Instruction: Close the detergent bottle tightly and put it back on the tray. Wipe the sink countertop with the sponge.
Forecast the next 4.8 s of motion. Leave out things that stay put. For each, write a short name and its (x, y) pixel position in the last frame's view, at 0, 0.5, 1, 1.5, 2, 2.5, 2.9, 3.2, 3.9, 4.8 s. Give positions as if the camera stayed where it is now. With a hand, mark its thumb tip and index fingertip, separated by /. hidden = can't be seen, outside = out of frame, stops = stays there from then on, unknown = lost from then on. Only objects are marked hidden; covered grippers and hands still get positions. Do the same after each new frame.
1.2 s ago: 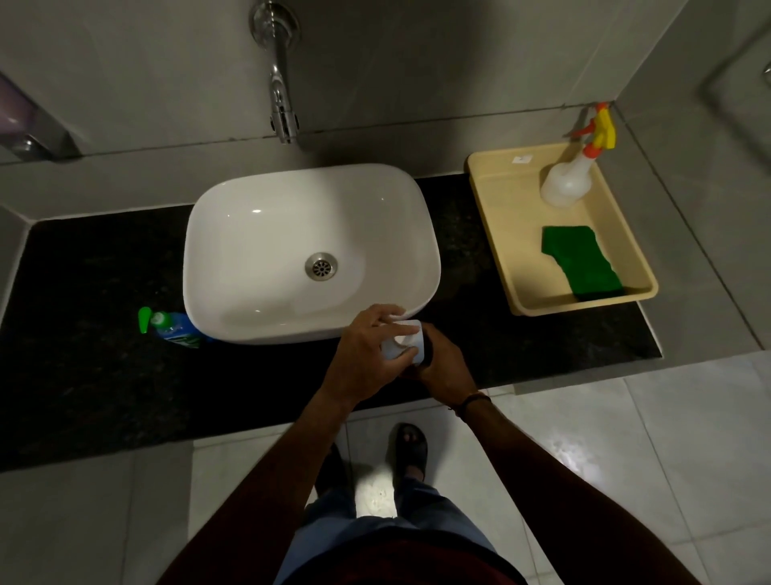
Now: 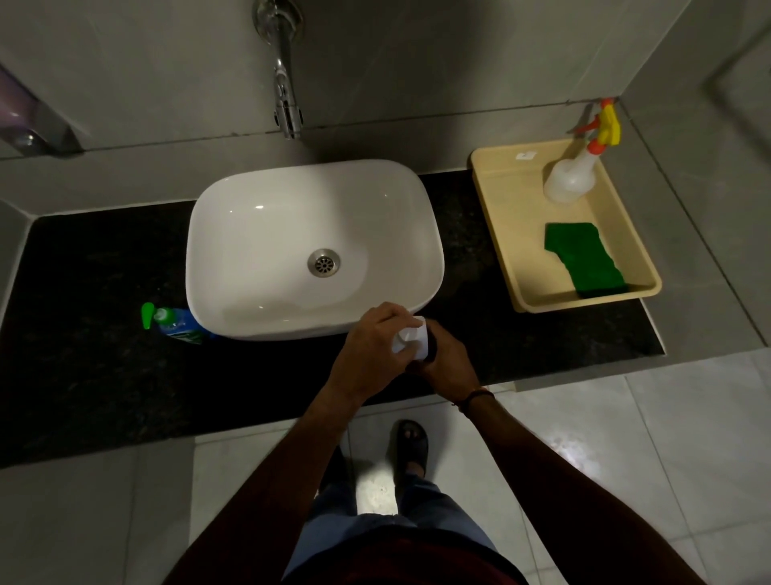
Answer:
blue detergent bottle with white cap: (413, 344) (416, 345) (416, 341) (421, 346) (563, 205) (507, 150) stops
green sponge: (584, 257) (584, 257) (584, 257) (584, 257) (584, 257) (584, 257) (584, 257) (584, 257) (579, 252) (406, 377)
left hand: (415, 343)/(418, 321) (417, 345)/(423, 323) (416, 341)/(419, 321) (402, 301)/(397, 287) (508, 222)/(489, 195) (505, 221)/(489, 191) (506, 221)/(489, 190) (502, 218)/(486, 190) (516, 253)/(496, 226) (327, 396)/(311, 365)
right hand: (404, 362)/(411, 333) (407, 361)/(410, 335) (405, 363)/(413, 325) (393, 365)/(429, 340) (534, 228)/(572, 211) (489, 172)/(512, 158) (496, 177)/(509, 162) (499, 179)/(514, 161) (572, 250)/(571, 223) (374, 395)/(375, 359)

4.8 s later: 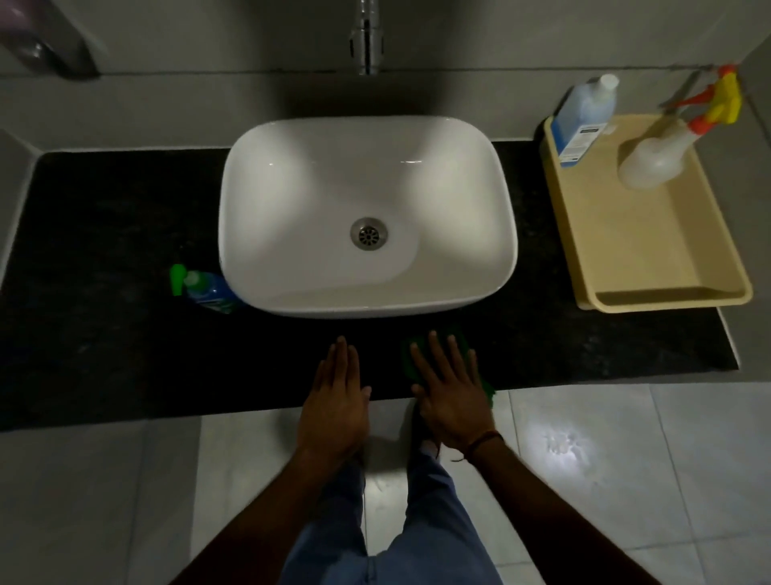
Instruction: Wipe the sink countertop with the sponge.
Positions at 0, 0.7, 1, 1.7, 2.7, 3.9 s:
green sponge: (446, 368) (348, 376) (323, 384) (362, 380) (451, 364) (420, 371)
left hand: (365, 385)/(346, 349) (272, 413)/(252, 379) (268, 425)/(247, 393) (276, 421)/(250, 387) stops
right hand: (414, 387)/(417, 347) (316, 397)/(306, 359) (289, 399)/(277, 361) (330, 394)/(322, 355) (413, 361)/(425, 328) (377, 359)/(378, 327)

